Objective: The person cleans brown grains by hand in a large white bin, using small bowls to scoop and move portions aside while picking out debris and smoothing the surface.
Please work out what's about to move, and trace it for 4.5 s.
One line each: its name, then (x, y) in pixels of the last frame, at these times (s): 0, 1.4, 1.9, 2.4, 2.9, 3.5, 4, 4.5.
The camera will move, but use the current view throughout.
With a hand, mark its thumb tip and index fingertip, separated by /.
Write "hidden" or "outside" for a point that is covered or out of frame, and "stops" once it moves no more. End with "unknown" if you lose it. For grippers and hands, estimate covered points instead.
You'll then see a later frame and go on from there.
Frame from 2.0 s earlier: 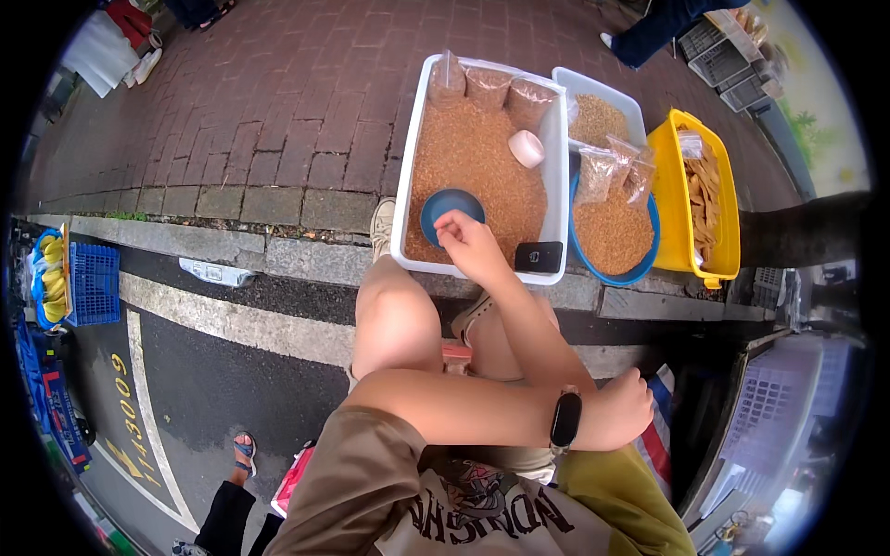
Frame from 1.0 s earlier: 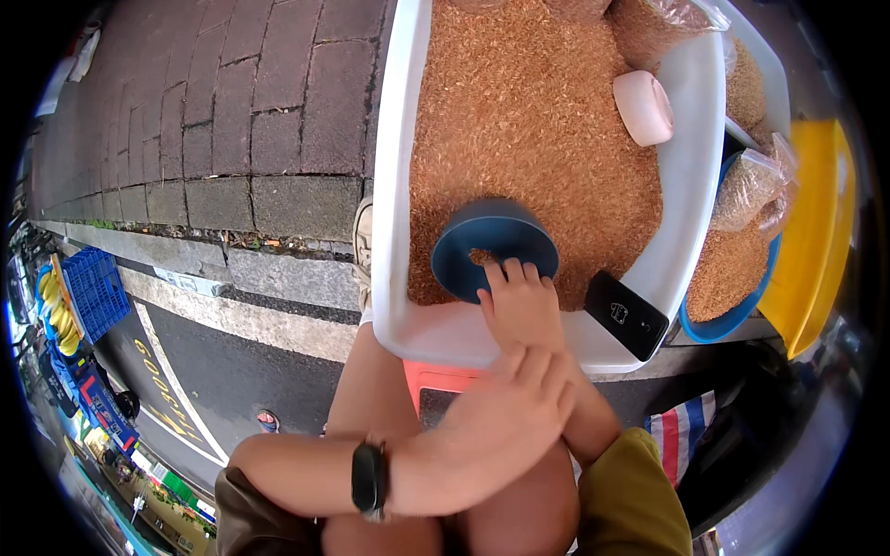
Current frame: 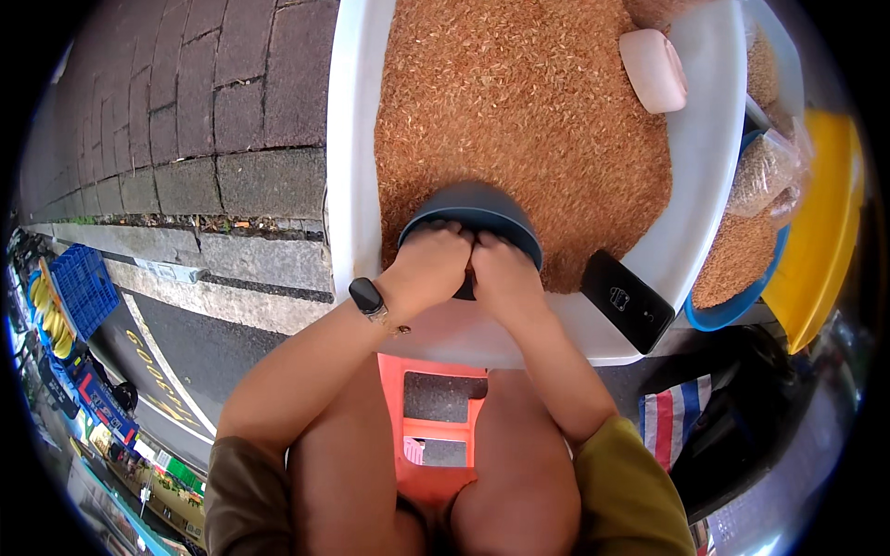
dark blue plastic bowl: (470, 215) (460, 184) (448, 203) (446, 201) (444, 202) (438, 218) (472, 226) (571, 168)
small pale pink bowl: (654, 71) (654, 71) (646, 65) (718, 73) (723, 180) (490, 285) (571, 299) (545, 362)
left hand: (459, 256)/(462, 240) (438, 224)/(438, 194) (449, 224)/(442, 202) (443, 225)/(439, 197) (444, 225)/(442, 195) (467, 299)/(486, 264) (509, 322)/(525, 289) (489, 179)/(505, 142)
right hand: (480, 271)/(475, 256) (478, 237)/(485, 208) (649, 109)/(673, 60) (719, 107)/(751, 82) (747, 233)/(751, 202) (556, 276)/(535, 236) (627, 324)/(627, 270) (576, 374)/(611, 347)

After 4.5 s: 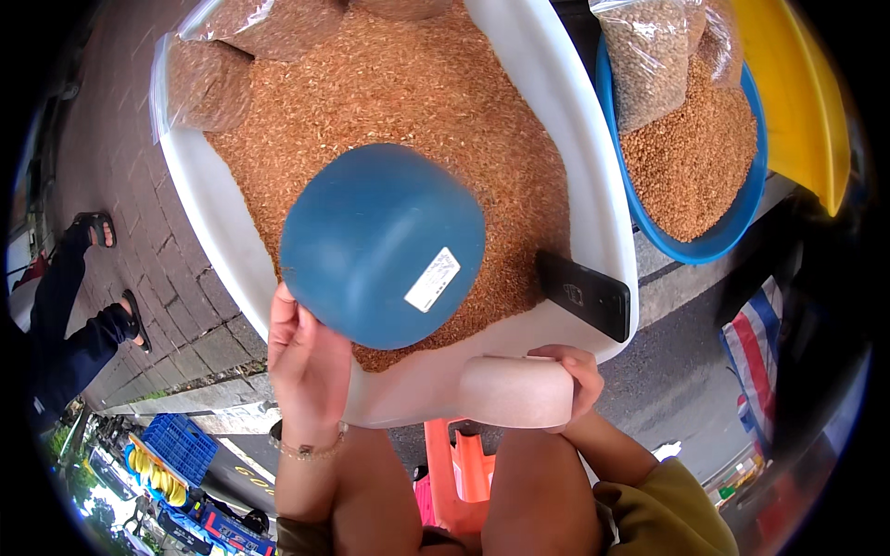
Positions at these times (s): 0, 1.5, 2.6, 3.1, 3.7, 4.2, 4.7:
dark blue plastic bowl: (382, 246) (399, 340) (395, 340) (397, 326) (384, 314) (328, 291) (274, 151)
small pale pink bowl: (516, 391) (491, 296) (492, 289) (510, 307) (529, 336) (562, 348) (579, 330)
left hand: (305, 314)/(305, 277) (393, 362)/(386, 360) (398, 359)/(385, 344) (439, 417)/(430, 365) (436, 364)/(430, 339) (245, 348)/(259, 314) (339, 175)/(326, 136)
right hand: (538, 397)/(564, 358) (474, 102)/(475, 96) (463, 338)/(472, 319) (489, 352)/(475, 330) (523, 374)/(514, 372) (529, 373)/(526, 368) (549, 358)/(533, 349)

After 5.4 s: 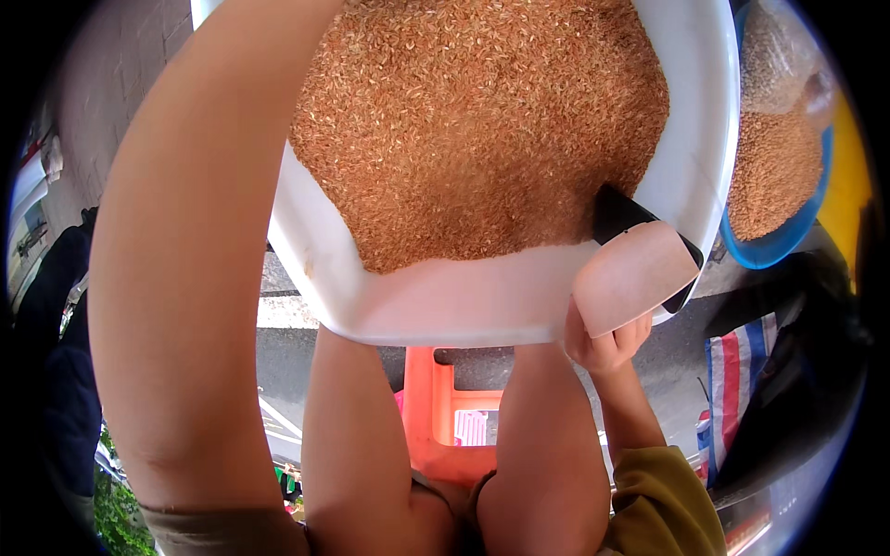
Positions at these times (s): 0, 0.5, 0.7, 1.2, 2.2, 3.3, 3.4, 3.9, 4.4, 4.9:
dark blue plastic bowl: outside (477, 18) (490, 28) (503, 146) (538, 178) (563, 123) (595, 14) outside outside outside
small pale pink bowl: (634, 278) (640, 268) (652, 264) (656, 268) outside outside stops
left hand: outside outside (521, 15)/(466, 9) (536, 160)/(504, 126) (537, 180)/(531, 173) (356, 182)/(351, 158) (351, 159)/(352, 140) (330, 196)/(356, 187) (387, 212)/(401, 228) (401, 202)/(436, 201)
right hand: (585, 302)/(586, 284) (589, 288)/(591, 275) (599, 282)/(602, 269) (602, 286)/(612, 267) outside (659, 131)/(671, 105) (701, 80)/(704, 56) (596, 191)/(610, 147) (579, 220)/(570, 214) (495, 183)/(495, 177)

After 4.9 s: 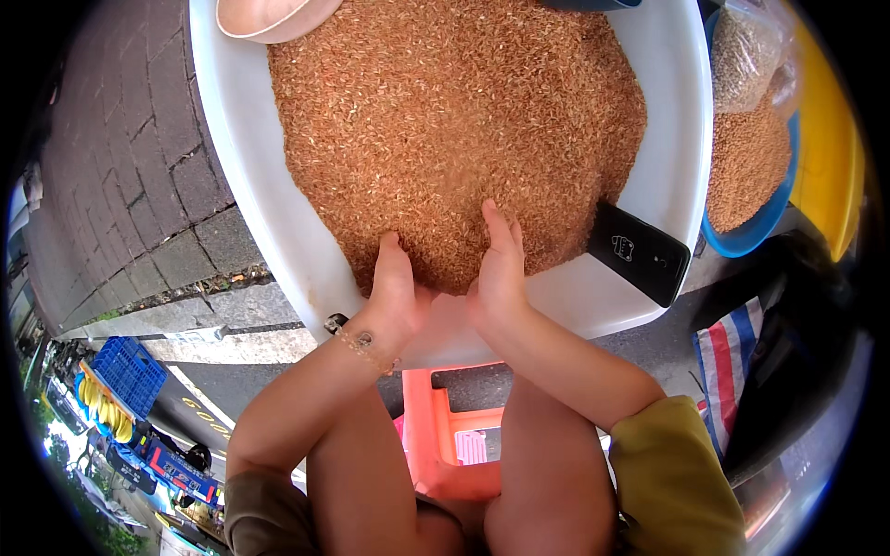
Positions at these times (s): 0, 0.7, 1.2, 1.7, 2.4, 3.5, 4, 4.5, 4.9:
left hand: (396, 228)/(428, 225) (348, 231)/(348, 193) (373, 220)/(371, 233) (362, 144)/(388, 122) (419, 185)/(417, 194) (304, 148)/(316, 127) (426, 69)/(429, 40) (441, 23)/outside (446, 20)/outside
right hand: (489, 203)/(486, 198) (556, 221)/(549, 187) (567, 198)/(548, 209) (536, 141)/(498, 120) (509, 163)/(476, 175) (589, 139)/(570, 121) (521, 58)/(503, 25) (438, 5)/outside (445, 6)/outside

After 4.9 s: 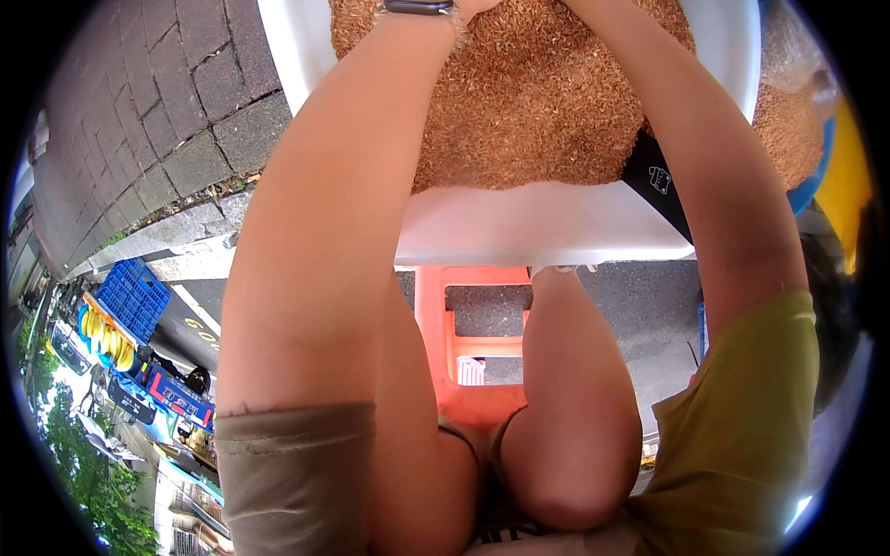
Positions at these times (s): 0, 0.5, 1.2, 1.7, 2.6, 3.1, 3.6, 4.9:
left hand: outside (518, 51)/(519, 18) (502, 73)/(514, 29) (437, 23)/outside (504, 57)/outside (474, 48)/outside (445, 23)/outside outside
right hand: outside (528, 45)/outside (557, 39)/outside (625, 13)/outside (586, 30)/outside (565, 19)/outside (626, 17)/outside (412, 221)/(387, 180)

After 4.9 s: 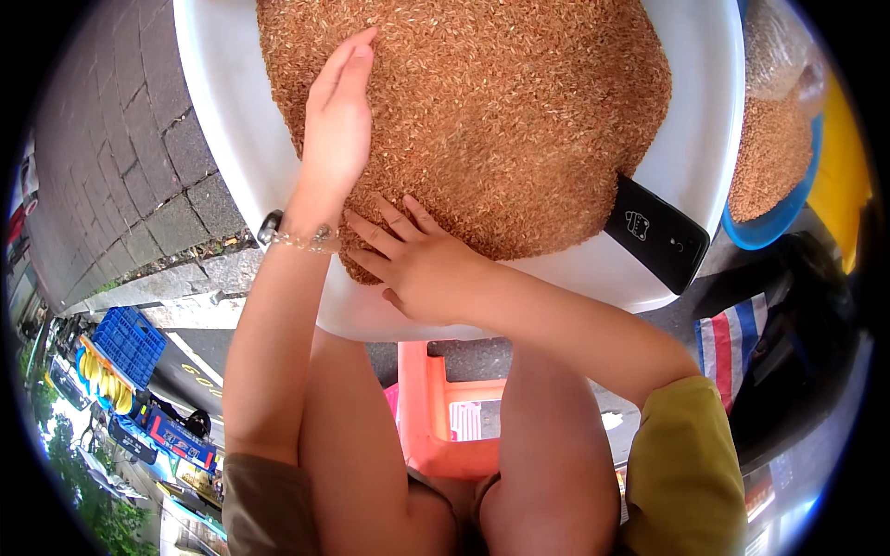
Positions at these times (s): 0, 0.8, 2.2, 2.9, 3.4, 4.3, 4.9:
left hand: (361, 45)/(374, 28) (447, 92)/(399, 11) (390, 56)/(389, 19) (432, 72)/(387, 18) (428, 69)/(389, 19) (570, 183)/(575, 126) (601, 266)/(620, 220)
right hand: (379, 290)/(351, 250) (500, 126)/(497, 110) (542, 61)/(549, 67) (468, 121)/(469, 115) (474, 119)/(476, 108) (543, 49)/(541, 33) (586, 33)/(583, 15)

